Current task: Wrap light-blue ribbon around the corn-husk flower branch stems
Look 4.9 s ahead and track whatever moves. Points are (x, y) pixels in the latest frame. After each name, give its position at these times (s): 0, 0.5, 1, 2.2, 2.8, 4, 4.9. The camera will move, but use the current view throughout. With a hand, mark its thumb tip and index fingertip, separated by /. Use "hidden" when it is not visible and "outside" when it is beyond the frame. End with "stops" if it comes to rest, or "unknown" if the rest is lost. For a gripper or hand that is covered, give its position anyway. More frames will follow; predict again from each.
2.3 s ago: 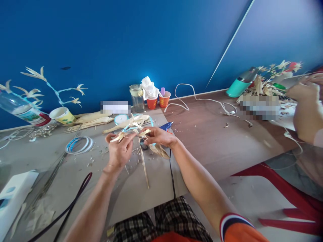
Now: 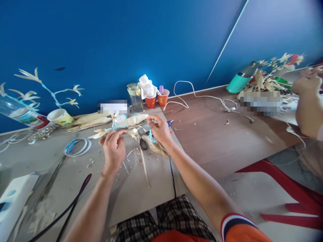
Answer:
corn-husk flower branch with light-blue ribbon: (123, 130) (121, 129) (123, 129) (130, 126) (129, 128) (130, 129) (130, 132)
left hand: (120, 134)/(128, 133) (118, 133)/(125, 131) (122, 132)/(128, 131) (131, 134)/(135, 128) (132, 133)/(134, 133) (136, 134)/(136, 130) (138, 139)/(138, 140)
right hand: (149, 122)/(146, 120) (136, 132)/(131, 128) (133, 133)/(131, 130) unknown

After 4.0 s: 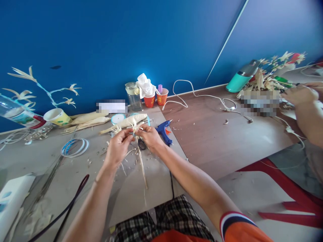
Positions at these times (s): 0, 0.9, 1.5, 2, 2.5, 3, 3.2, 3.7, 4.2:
left hand: (134, 135)/(134, 130) (135, 140)/(136, 141) (135, 138)/(136, 138) (134, 137)/(135, 135) (130, 136)/(131, 137) (131, 136)/(135, 135) (135, 138)/(138, 131) (137, 139)/(137, 140) (131, 139)/(133, 133)
right hand: (133, 128)/(137, 132) (139, 132)/(136, 136) (135, 128)/(136, 135) (136, 128)/(138, 134) (131, 134)/(133, 135) (134, 133)/(135, 134) (139, 130)/(140, 131) (142, 126)/(147, 124) (139, 128)/(143, 125)

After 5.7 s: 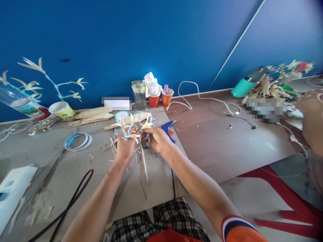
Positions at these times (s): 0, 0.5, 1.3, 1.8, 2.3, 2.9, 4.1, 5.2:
corn-husk flower branch with light-blue ribbon: (132, 129) (131, 129) (119, 127) (117, 128) (134, 134) (125, 134) (127, 136) (129, 132)
left hand: (142, 132)/(139, 129) (141, 131)/(139, 130) (128, 128)/(125, 128) (123, 127)/(121, 127) (140, 141)/(137, 142) (132, 138)/(126, 141) (136, 140)/(129, 143) (139, 135)/(137, 133)
right hand: (141, 130)/(144, 128) (141, 130)/(143, 128) (150, 126)/(146, 125) (149, 126)/(152, 132) (157, 114)/(155, 111) (163, 119)/(163, 120) (138, 137)/(136, 137) (143, 132)/(144, 136)

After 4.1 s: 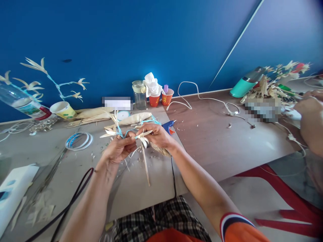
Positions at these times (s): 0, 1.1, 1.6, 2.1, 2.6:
corn-husk flower branch with light-blue ribbon: (128, 134) (130, 132) (127, 129) stops
left hand: (137, 138)/(130, 142) (140, 134)/(138, 132) (138, 132)/(135, 132) (137, 131)/(134, 130) (136, 131)/(133, 130)
right hand: (139, 136)/(137, 136) (144, 131)/(145, 135) (140, 131)/(144, 137) (143, 126)/(143, 131) (145, 126)/(144, 123)

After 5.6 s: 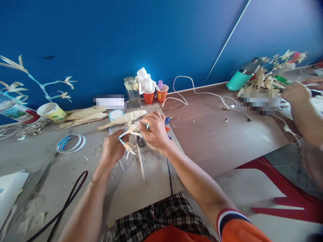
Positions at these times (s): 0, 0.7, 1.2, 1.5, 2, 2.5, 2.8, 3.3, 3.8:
corn-husk flower branch with light-blue ribbon: (129, 136) (127, 134) (123, 135) (120, 132) (117, 132) (118, 133) (116, 131) (122, 130) (121, 129)
left hand: (127, 138)/(126, 141) (137, 137)/(134, 136) (134, 137)/(132, 137) (129, 132)/(126, 135) (129, 132)/(127, 134) (131, 134)/(128, 138) (129, 132)/(126, 134) (127, 131)/(128, 129) (128, 131)/(128, 131)
right hand: (138, 123)/(141, 128) (144, 126)/(148, 130) (144, 127)/(150, 132) (142, 126)/(138, 123) (132, 131)/(131, 130) (134, 129)/(133, 133) (133, 129)/(131, 131) (133, 130)/(129, 133) (128, 132)/(131, 135)

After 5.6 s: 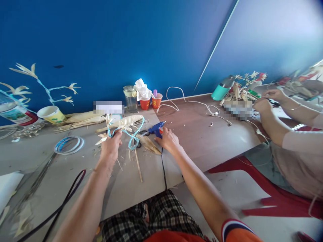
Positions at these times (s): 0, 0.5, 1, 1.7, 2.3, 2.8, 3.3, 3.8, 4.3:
blue hot glue gun: (156, 129) (156, 129) (156, 129) (156, 129) (156, 129) (156, 129) (157, 129) (166, 121) (133, 137)
right hand: (156, 137)/(162, 130) (150, 134)/(153, 128) (127, 132)/(127, 135) (131, 131)/(132, 138) (133, 130)/(134, 135) (139, 127)/(138, 124) (156, 136)/(162, 131) (166, 127)/(163, 126) (135, 148)/(134, 141)

